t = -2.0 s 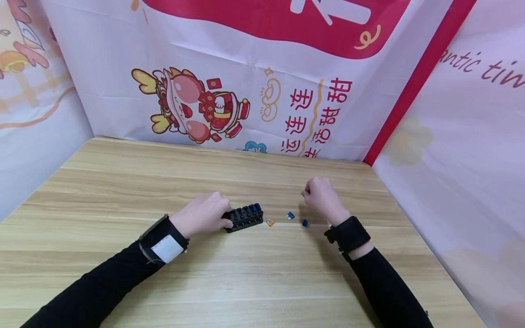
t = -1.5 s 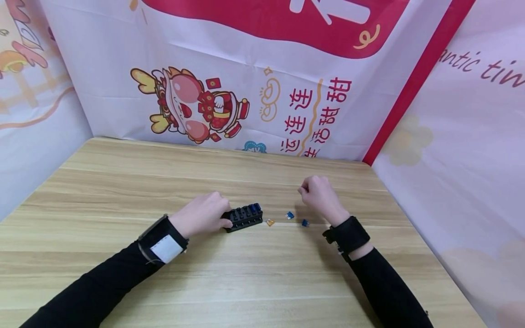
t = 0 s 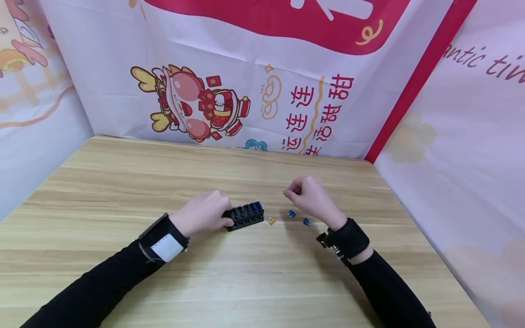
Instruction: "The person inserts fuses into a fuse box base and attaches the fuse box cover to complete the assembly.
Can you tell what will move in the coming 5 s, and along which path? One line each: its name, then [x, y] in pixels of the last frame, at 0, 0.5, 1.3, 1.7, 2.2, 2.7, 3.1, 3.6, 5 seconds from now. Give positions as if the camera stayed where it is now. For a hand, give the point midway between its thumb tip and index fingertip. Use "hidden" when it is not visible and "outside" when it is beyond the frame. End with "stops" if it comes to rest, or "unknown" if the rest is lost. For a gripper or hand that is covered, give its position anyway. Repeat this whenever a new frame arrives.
red blade fuse: [285, 193] [281, 195] [257, 197] [250, 199] [249, 202] [247, 206] [246, 206] hidden hidden
right hand: [282, 194] [278, 196] [256, 197] [249, 199] [247, 201] [246, 207] stops

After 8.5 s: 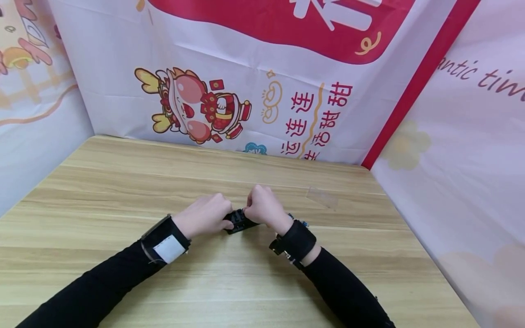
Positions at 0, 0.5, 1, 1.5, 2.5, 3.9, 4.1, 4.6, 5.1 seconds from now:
right hand: [245, 211] [247, 211] [249, 210] [251, 205] [249, 207] [247, 205] [247, 206] [246, 207] [248, 199]

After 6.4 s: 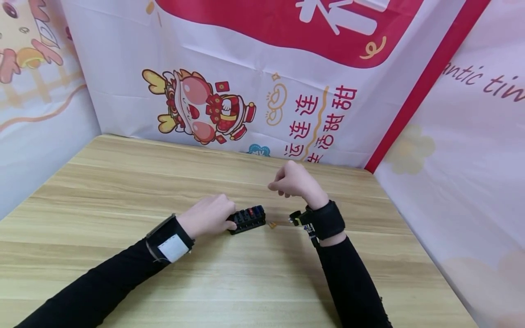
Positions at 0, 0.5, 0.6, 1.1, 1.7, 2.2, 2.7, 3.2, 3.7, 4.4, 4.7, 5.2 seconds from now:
right hand: [268, 190] [272, 189] [273, 189] [280, 194] [295, 209] [304, 213] [307, 219] [306, 223] stops

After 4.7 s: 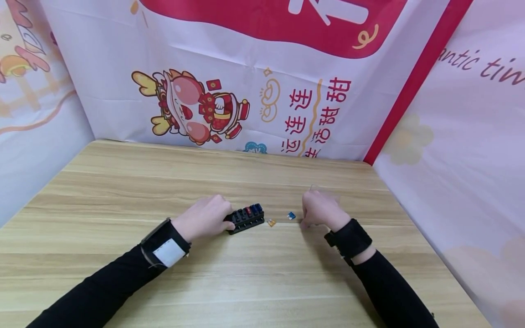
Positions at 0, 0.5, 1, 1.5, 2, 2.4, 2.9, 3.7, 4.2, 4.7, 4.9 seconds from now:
blue blade fuse: hidden hidden hidden hidden hidden hidden [286, 205] [282, 205] [276, 207] [254, 206] [245, 208]
right hand: [301, 224] [303, 221] [300, 218] [299, 216] [299, 214] [295, 211] [284, 205] [279, 207] [274, 208] [253, 206] [246, 207]

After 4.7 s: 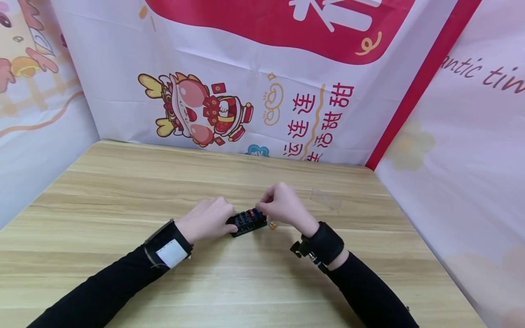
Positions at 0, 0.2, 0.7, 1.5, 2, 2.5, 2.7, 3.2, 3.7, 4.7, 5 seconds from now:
blue blade fuse: [257, 208] [248, 210] [243, 213] hidden hidden hidden hidden hidden hidden hidden hidden
right hand: [255, 208] [248, 209] [244, 211] stops

